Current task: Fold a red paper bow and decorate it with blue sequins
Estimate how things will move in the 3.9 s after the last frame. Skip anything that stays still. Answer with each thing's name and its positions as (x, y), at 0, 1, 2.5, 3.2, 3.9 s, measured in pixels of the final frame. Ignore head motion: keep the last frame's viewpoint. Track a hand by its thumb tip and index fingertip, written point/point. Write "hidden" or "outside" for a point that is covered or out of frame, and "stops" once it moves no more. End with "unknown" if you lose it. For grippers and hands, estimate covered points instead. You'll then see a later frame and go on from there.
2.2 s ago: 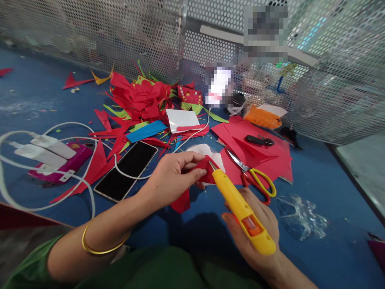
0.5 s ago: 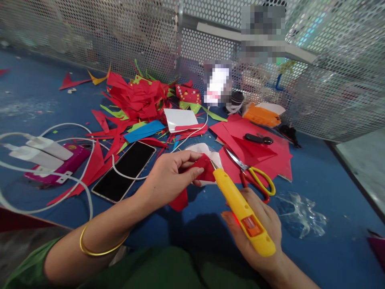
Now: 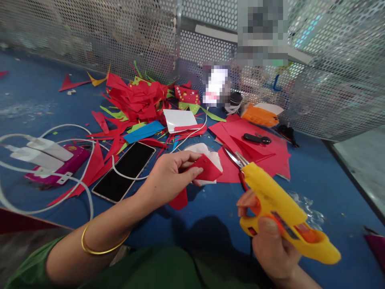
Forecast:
red paper bow piece: (205, 169) (189, 152) (181, 146) stops
yellow hot glue gun: (280, 209) (306, 205) (317, 227) stops
left hand: (205, 169)/(210, 166) (195, 150)/(195, 143) (184, 146)/(187, 139) (185, 148)/(189, 140) (185, 148)/(187, 142)
right hand: (267, 217)/(246, 208) (300, 209)/(309, 212) (207, 158)/(206, 162) (203, 157)/(206, 164) (207, 154)/(206, 156)

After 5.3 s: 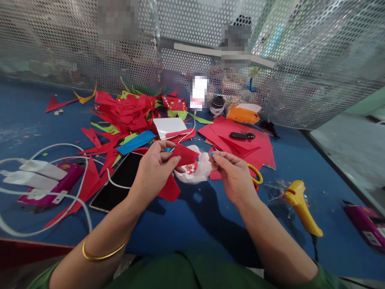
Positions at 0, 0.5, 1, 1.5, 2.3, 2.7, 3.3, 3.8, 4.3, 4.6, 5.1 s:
red paper bow piece: (182, 157) (189, 159) (192, 161) (192, 159) (195, 164) (196, 166) (193, 169) (197, 165) (197, 166) (197, 164) (198, 172)
blue sequin: (211, 154) (206, 159) (202, 164) (197, 168) hidden hidden hidden hidden (198, 172) (198, 170) (205, 167)
left hand: (184, 156)/(176, 149) (189, 168)/(193, 167) (197, 169)/(194, 174) (196, 168)/(195, 173) (196, 175)/(198, 179) (193, 168)/(188, 164) (192, 165)/(186, 158) (193, 172)/(198, 172) (196, 172)/(196, 174) (196, 170)/(196, 173) (195, 173)/(191, 168)
right hand: (213, 155)/(212, 155) (210, 164)/(205, 162) (201, 174)/(197, 178) (210, 164)/(206, 163) (207, 168)/(207, 170) (206, 167)/(206, 172) (204, 170)/(203, 175) (203, 169)/(203, 173) (203, 170)/(201, 174) (203, 169)/(202, 171) (208, 166)/(208, 169)

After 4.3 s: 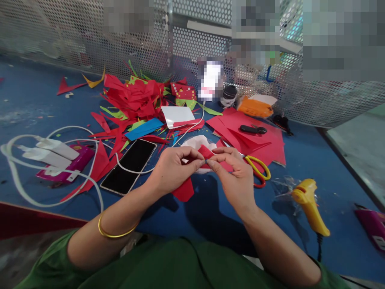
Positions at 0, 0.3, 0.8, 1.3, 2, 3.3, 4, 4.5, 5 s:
red paper bow piece: (205, 155) (205, 153) (206, 161) (204, 166) (203, 169) (202, 160) stops
blue sequin: (206, 161) (206, 159) (214, 156) hidden hidden hidden hidden hidden hidden
left hand: (204, 161)/(204, 163) (204, 159)/(203, 162) (202, 162)/(199, 157) (205, 161)/(205, 158) (206, 163)/(205, 163) (204, 151)/(202, 157) (206, 154)/(201, 161) stops
right hand: (211, 160)/(209, 163) (211, 159)/(210, 161) (217, 156)/(217, 159) (213, 159)/(213, 165) (211, 160)/(212, 166) (211, 159)/(216, 146) (207, 163)/(213, 149) stops

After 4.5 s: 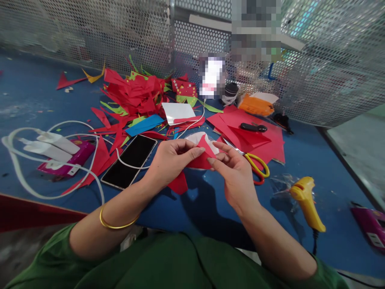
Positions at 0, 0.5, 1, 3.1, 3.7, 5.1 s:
yellow hot glue gun: (307, 201) (307, 201) (307, 201) hidden (234, 185) (231, 185)
left hand: (205, 149)/(201, 157) (205, 148)/(201, 157) (202, 141)/(201, 152) (203, 154)/(198, 151) stops

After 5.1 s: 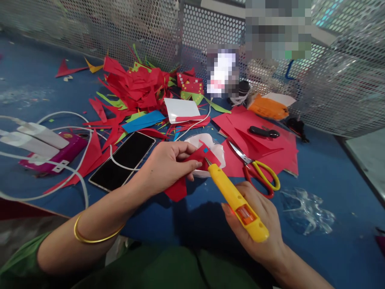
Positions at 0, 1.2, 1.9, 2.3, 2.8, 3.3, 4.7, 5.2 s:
red paper bow piece: (201, 158) (201, 158) (201, 158) (201, 157) (202, 157) (194, 147) (183, 132) (184, 134)
yellow hot glue gun: (237, 201) (239, 202) (242, 202) (241, 206) (308, 178) (351, 207) (319, 212) (319, 212)
blue sequin: (206, 150) (206, 150) (206, 150) (206, 150) (204, 147) (199, 134) (184, 120) (186, 122)
left hand: (205, 163)/(205, 162) (206, 164)/(204, 162) (205, 164)/(203, 162) (205, 163)/(204, 162) (203, 161)/(201, 158) (198, 149)/(196, 142) (183, 133)/(182, 128) (183, 135)/(184, 130)
right hand: (226, 201)/(230, 204) (226, 200)/(233, 205) (228, 201)/(235, 205) (229, 206)/(232, 208) (294, 177)/(270, 177) (329, 211)/(333, 206) (210, 150)/(210, 156) (205, 148)/(207, 154)

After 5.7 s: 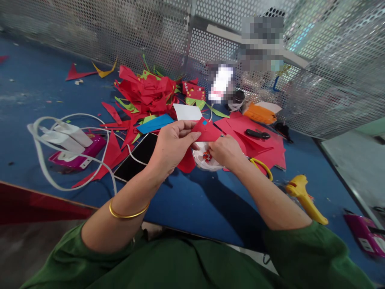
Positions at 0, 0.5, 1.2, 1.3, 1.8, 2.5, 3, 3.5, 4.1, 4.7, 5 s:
red paper bow piece: (203, 132) (202, 132) (224, 150) (226, 149) (232, 147) (230, 150) (231, 151) (231, 149) (233, 149) (234, 150) (231, 153)
blue sequin: (205, 123) (204, 122) (229, 142) (231, 141) (237, 140) (232, 145) (233, 148) (233, 142) (236, 145) (238, 147) (234, 147)
left hand: (203, 133)/(202, 128) (203, 133)/(201, 129) (225, 151)/(224, 145) (227, 151)/(225, 145) (232, 152)/(225, 137) (229, 157)/(227, 159) (228, 160)/(227, 163) (230, 155)/(227, 158) (232, 158)/(230, 161) (232, 159)/(230, 162) (230, 158)/(223, 154)
right hand: (211, 146)/(211, 151) (218, 141)/(217, 144) (242, 154)/(241, 158) (243, 155)/(240, 157) (243, 152)/(240, 156) (238, 156)/(234, 157) (236, 160)/(232, 160) (244, 156)/(241, 156) (237, 158)/(236, 160) (238, 158)/(236, 161) (241, 156)/(240, 159)

